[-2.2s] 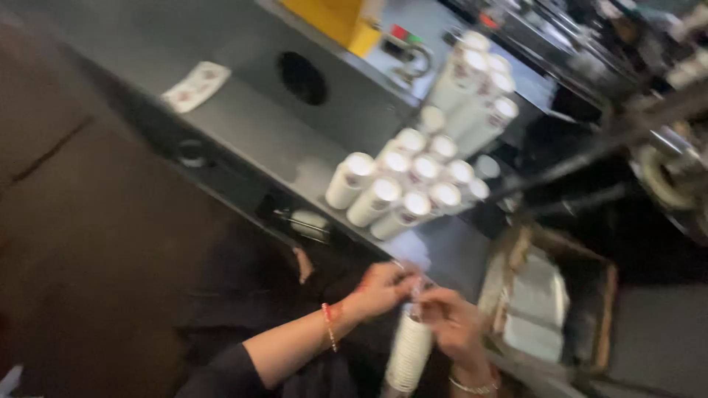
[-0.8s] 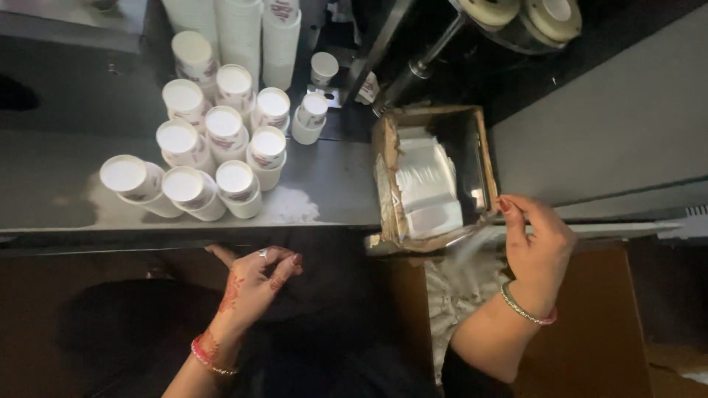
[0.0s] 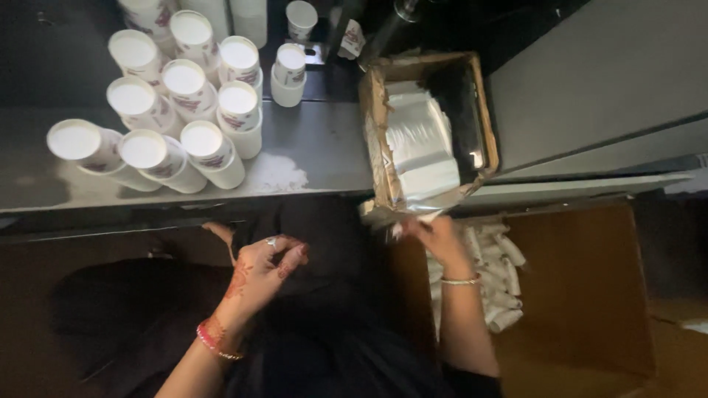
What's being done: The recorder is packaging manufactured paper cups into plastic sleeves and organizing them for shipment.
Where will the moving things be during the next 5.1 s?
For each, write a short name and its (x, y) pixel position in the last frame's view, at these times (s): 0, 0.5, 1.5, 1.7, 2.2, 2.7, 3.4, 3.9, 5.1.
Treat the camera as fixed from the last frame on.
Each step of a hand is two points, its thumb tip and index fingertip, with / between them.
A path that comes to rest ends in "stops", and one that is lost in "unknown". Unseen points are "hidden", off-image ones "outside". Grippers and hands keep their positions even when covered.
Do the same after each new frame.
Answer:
stack of white printed paper cups: (241, 122) (241, 122) (227, 101) (245, 144) (219, 169) (219, 169) (219, 169) (290, 251) hidden
clear plastic sleeve: (426, 212) (380, 188) (300, 238) (302, 250) (300, 266) (302, 278) (289, 189) (312, 286) hidden
left hand: (300, 249)/(302, 250) (341, 276)/(331, 252) (279, 243)/(281, 241) (277, 240)/(266, 251) (286, 260)/(299, 242) (273, 247)/(276, 243) (251, 194)/(255, 183) (265, 212)/(266, 207) (298, 224)/(300, 225)
right hand: (409, 224)/(406, 222) (370, 220)/(365, 224) (245, 114)/(243, 94) (276, 146)/(275, 131) (292, 213)/(285, 196) (310, 220)/(312, 234) (278, 139)/(280, 134) (281, 194)/(279, 188) (463, 197)/(458, 190)

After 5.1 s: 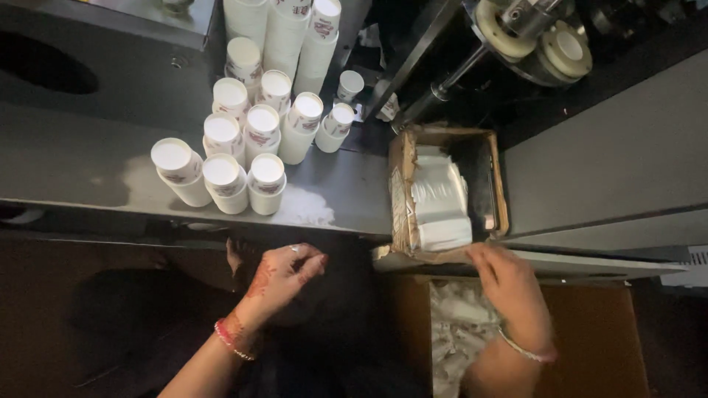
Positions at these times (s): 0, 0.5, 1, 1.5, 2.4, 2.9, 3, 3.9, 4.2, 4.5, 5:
stack of white printed paper cups: (301, 128) (301, 128) (301, 128) (301, 128) (301, 128) (301, 128) (301, 128) (301, 128) (301, 128) (301, 128) (320, 211)
clear plastic sleeve: hidden (437, 199) (393, 256) (299, 296) (305, 316) (311, 289) (324, 279) (313, 297) (318, 288) (336, 211) (353, 179)
left hand: (322, 259)/(322, 260) (314, 261)/(314, 261) (360, 256)/(362, 241) (283, 249)/(281, 259) (310, 286)/(315, 279) (290, 260)/(295, 248) (297, 264)/(300, 263) (295, 253)/(291, 276) (312, 278)/(303, 274) (305, 221)/(309, 209) (283, 222)/(285, 221)
right hand: (476, 254)/(471, 247) (441, 206)/(442, 201) (405, 266)/(401, 263) (333, 185)/(325, 178) (313, 215)/(320, 191) (333, 275)/(328, 279) (334, 243)/(332, 259) (303, 278)/(309, 277) (306, 247)/(309, 246) (328, 165)/(334, 167) (319, 190)/(320, 187)

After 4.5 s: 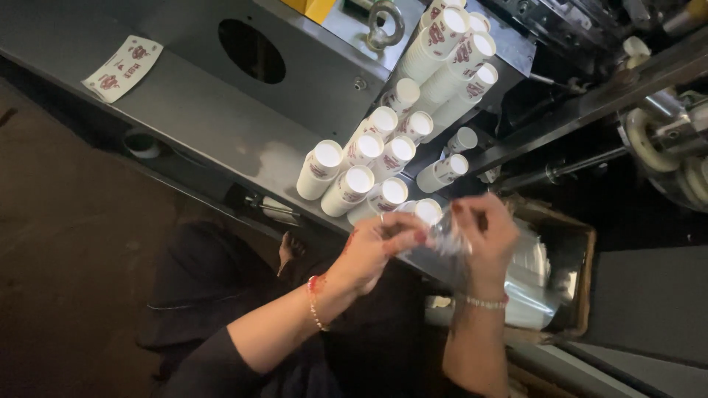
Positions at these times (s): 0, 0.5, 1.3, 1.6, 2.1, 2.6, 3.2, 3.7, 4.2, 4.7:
stack of white printed paper cups: (420, 214) (407, 241) (399, 323) (348, 330) (320, 299) (324, 294) stops
clear plastic sleeve: (448, 245) (453, 223) (401, 307) (344, 329) (319, 304) (323, 304) stops
left hand: (422, 243)/(425, 234) (376, 236)/(376, 236) (410, 313)/(419, 279) (374, 299)/(369, 288) (339, 259)/(346, 271) (340, 263)/(349, 275) (339, 261)/(347, 273) (348, 276)/(347, 269) (338, 259)/(344, 262) (338, 256)/(344, 260)
right hand: (454, 203)/(457, 207) (417, 220)/(417, 218) (438, 261)/(437, 259) (383, 293)/(375, 288) (354, 273)/(352, 266) (352, 274)/(353, 264) (350, 277)/(353, 262) (346, 281)/(353, 260) (344, 282)/(351, 258) (340, 285)/(349, 257)

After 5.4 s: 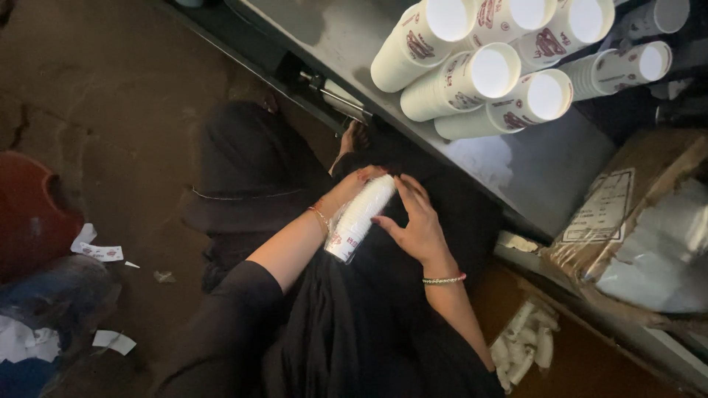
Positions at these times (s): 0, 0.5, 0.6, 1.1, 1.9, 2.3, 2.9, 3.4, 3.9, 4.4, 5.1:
stack of white printed paper cups: (361, 217) (362, 215) (362, 216) (363, 216) (411, 196) hidden hidden hidden hidden hidden hidden
stack of white printed paper cups: (564, 31) (564, 31) (564, 31) (564, 31) (564, 31) (564, 31) (549, 18) (528, 133) (505, 150) (512, 146) (512, 146)
clear plastic sleeve: (358, 217) (360, 215) (360, 216) (360, 216) (402, 205) hidden hidden hidden hidden hidden hidden
clear plastic sleeve: hidden hidden hidden hidden hidden hidden hidden hidden hidden (660, 237) (570, 267)
left hand: (382, 170)/(389, 181) (384, 168)/(391, 181) (384, 169)/(391, 181) (388, 169)/(393, 180) (365, 132)/(388, 146) (509, 379)/(540, 374) (531, 120)/(533, 97) (505, 141)/(502, 138) (419, 141)/(418, 141) (422, 172)/(426, 166) (553, 259)/(550, 232)
right hand: (375, 219)/(397, 177) (373, 221)/(397, 174) (373, 222)/(396, 174) (374, 228)/(394, 175) (404, 204)/(398, 197) (399, 208)/(395, 204) (564, 38)/(596, 15) (538, 159)/(576, 145) (544, 174)/(580, 158) (658, 249)/(666, 236) (594, 295)/(576, 281)

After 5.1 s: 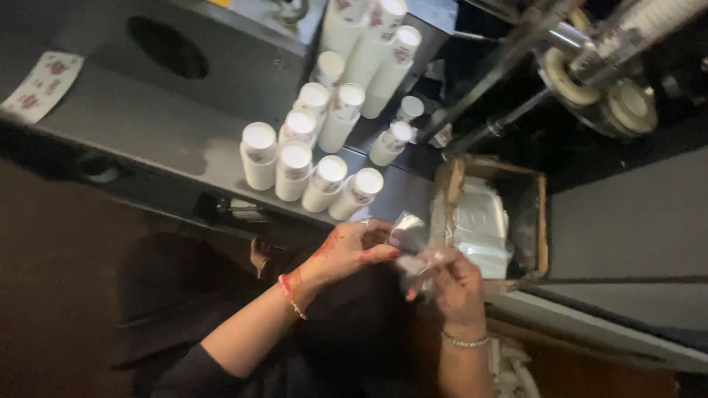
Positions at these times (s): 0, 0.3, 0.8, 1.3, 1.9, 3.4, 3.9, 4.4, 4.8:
stack of white printed paper cups: (356, 193) (356, 193) (356, 193) (356, 193) (374, 236) hidden hidden hidden hidden
clear plastic sleeve: (415, 254) (440, 271) (414, 302) (392, 258) (407, 243) hidden hidden hidden hidden
long stack of white printed paper cups: hidden hidden hidden hidden hidden outside outside (625, 100) (431, 256)
left hand: (397, 251)/(395, 237) (379, 249)/(376, 254) (372, 264)/(367, 274) (371, 261)/(372, 252) (334, 236)/(335, 237) (402, 233)/(398, 233) (399, 231)/(396, 231) (393, 224)/(391, 223) (344, 198)/(366, 204)
right hand: (436, 267)/(427, 264) (426, 262)/(411, 257) (400, 255)/(387, 264) (392, 224)/(388, 222) (375, 212)/(376, 206) (701, 129)/(682, 124) outside unknown

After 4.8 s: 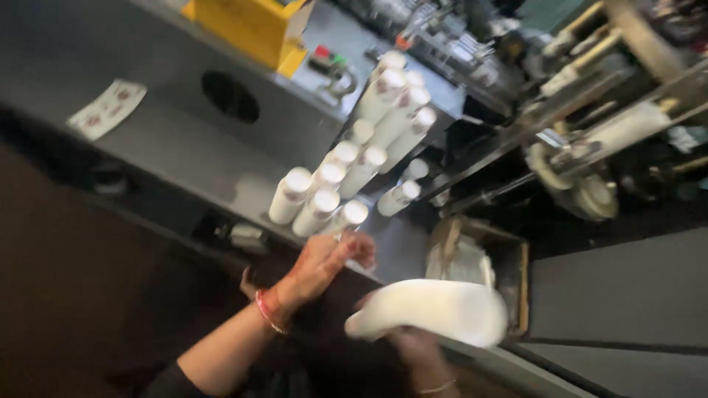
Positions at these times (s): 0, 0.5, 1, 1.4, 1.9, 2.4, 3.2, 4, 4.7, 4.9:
long stack of white printed paper cups: (426, 310) (325, 296) (395, 262) (393, 274) (401, 260) (401, 267) (432, 252) (383, 267) (382, 243) (385, 244)
left hand: (355, 245)/(371, 253) (300, 272)/(298, 251) (359, 284)/(349, 256) (357, 291)/(349, 262) (360, 287)/(345, 265) (357, 289)/(351, 261) (359, 283)/(348, 261) (354, 280)/(340, 258) (349, 260)/(345, 265) (353, 263)/(349, 270)
right hand: (374, 340)/(370, 310) (371, 324)/(367, 300) (387, 276)/(396, 240) (358, 289)/(360, 259) (361, 286)/(367, 256) (358, 287)/(359, 259) (390, 261)/(405, 243) (364, 286)/(389, 230) (353, 256)/(363, 226) (354, 257)/(364, 226)

